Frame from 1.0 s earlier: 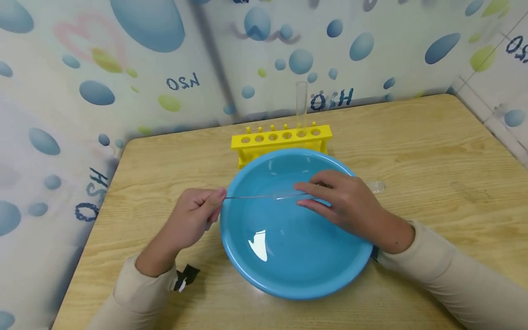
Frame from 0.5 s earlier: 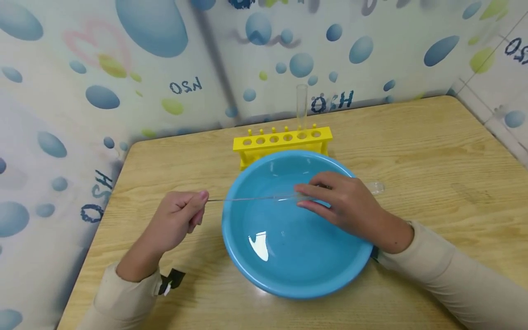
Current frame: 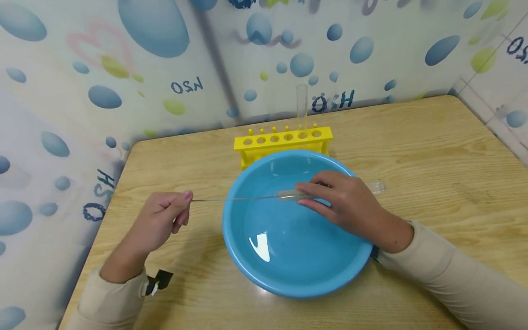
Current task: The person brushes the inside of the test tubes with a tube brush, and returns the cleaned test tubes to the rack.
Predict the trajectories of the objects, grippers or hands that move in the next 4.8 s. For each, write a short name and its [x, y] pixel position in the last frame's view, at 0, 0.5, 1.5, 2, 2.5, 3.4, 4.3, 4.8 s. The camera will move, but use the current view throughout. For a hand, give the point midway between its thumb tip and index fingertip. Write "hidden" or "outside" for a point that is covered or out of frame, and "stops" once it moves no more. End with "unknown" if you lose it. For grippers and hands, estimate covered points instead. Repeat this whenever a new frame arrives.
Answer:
wire-handled tube brush: [257, 198] [261, 200] [274, 195] [291, 199] [315, 195] [323, 190] stops
left hand: [180, 210] [185, 211] [199, 210] [217, 212] [245, 210] [258, 195] [255, 209] [252, 207]

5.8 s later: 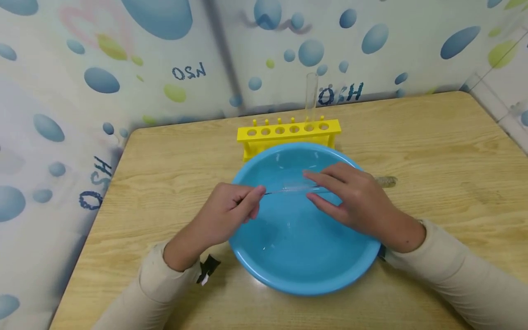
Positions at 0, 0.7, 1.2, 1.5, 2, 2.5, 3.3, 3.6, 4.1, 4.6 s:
clear glass test tube: [339, 185] [340, 186] [339, 186] [338, 186] [339, 188] [339, 189] [348, 187] stops
wire-handled tube brush: [323, 187] [316, 186] [301, 187] [288, 188] [272, 189] [266, 189] [279, 186] [281, 185] [290, 184] [314, 186]
left hand: [253, 205] [237, 198] [225, 194] [210, 196] [191, 199] [184, 199] [199, 201] [203, 202] [213, 201] [238, 198]

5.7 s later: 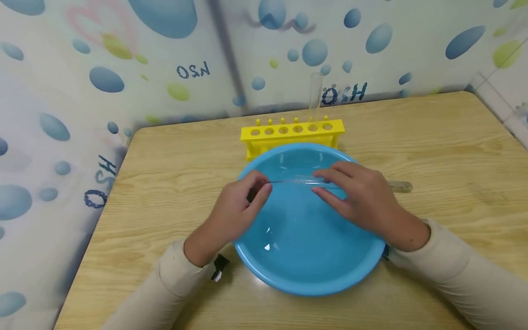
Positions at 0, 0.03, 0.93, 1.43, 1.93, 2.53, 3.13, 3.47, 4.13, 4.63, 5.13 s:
wire-handled tube brush: [336, 184] [336, 184] [343, 186] [343, 188] [333, 186] [331, 186] [329, 187] [331, 187] [329, 187] [324, 187] [315, 184]
left hand: [267, 187] [267, 186] [272, 191] [271, 197] [257, 196] [261, 198] [253, 198] [260, 199] [253, 197] [247, 191] [239, 186]

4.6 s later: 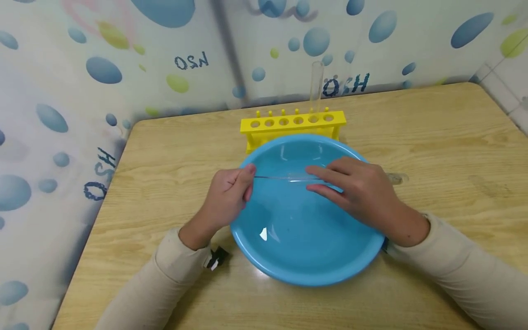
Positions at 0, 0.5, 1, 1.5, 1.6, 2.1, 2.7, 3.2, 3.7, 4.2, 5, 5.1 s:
wire-handled tube brush: [324, 180] [315, 177] [299, 175] [281, 177] [279, 177] [270, 177] [272, 179] [279, 178] [303, 180] [327, 182] [336, 179] [337, 178]
left hand: [246, 184] [238, 179] [220, 178] [201, 181] [198, 180] [190, 180] [193, 185] [197, 184] [219, 190] [242, 195] [258, 189] [261, 185]

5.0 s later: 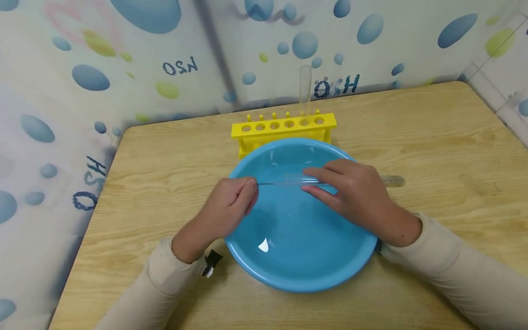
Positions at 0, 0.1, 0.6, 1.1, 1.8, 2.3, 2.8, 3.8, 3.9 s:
left hand: [249, 194] [252, 191] [255, 176] [256, 177] [255, 183] [251, 189] [252, 190] [242, 189] [244, 190]

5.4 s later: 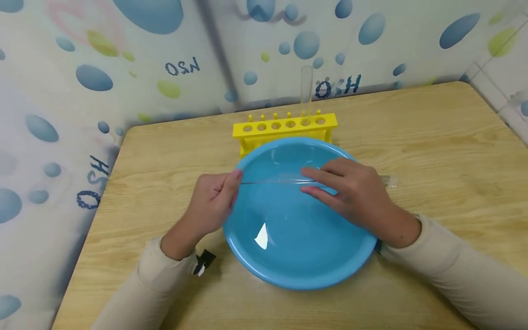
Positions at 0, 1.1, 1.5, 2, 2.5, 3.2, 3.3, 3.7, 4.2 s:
clear glass test tube: [337, 182] [338, 183] [353, 182] [365, 183] [378, 186] [382, 186] stops
wire-handled tube brush: [310, 182] [271, 186] [271, 185] [270, 185] [269, 186] [257, 185] [255, 185] [249, 184] [244, 183]
left hand: [230, 189] [192, 198] [188, 197] [189, 199] [188, 198] [175, 197] [174, 197] [168, 196] [161, 198]
right hand: [301, 185] [297, 189] [306, 188] [314, 188] [325, 190] [328, 188] [329, 188] stops

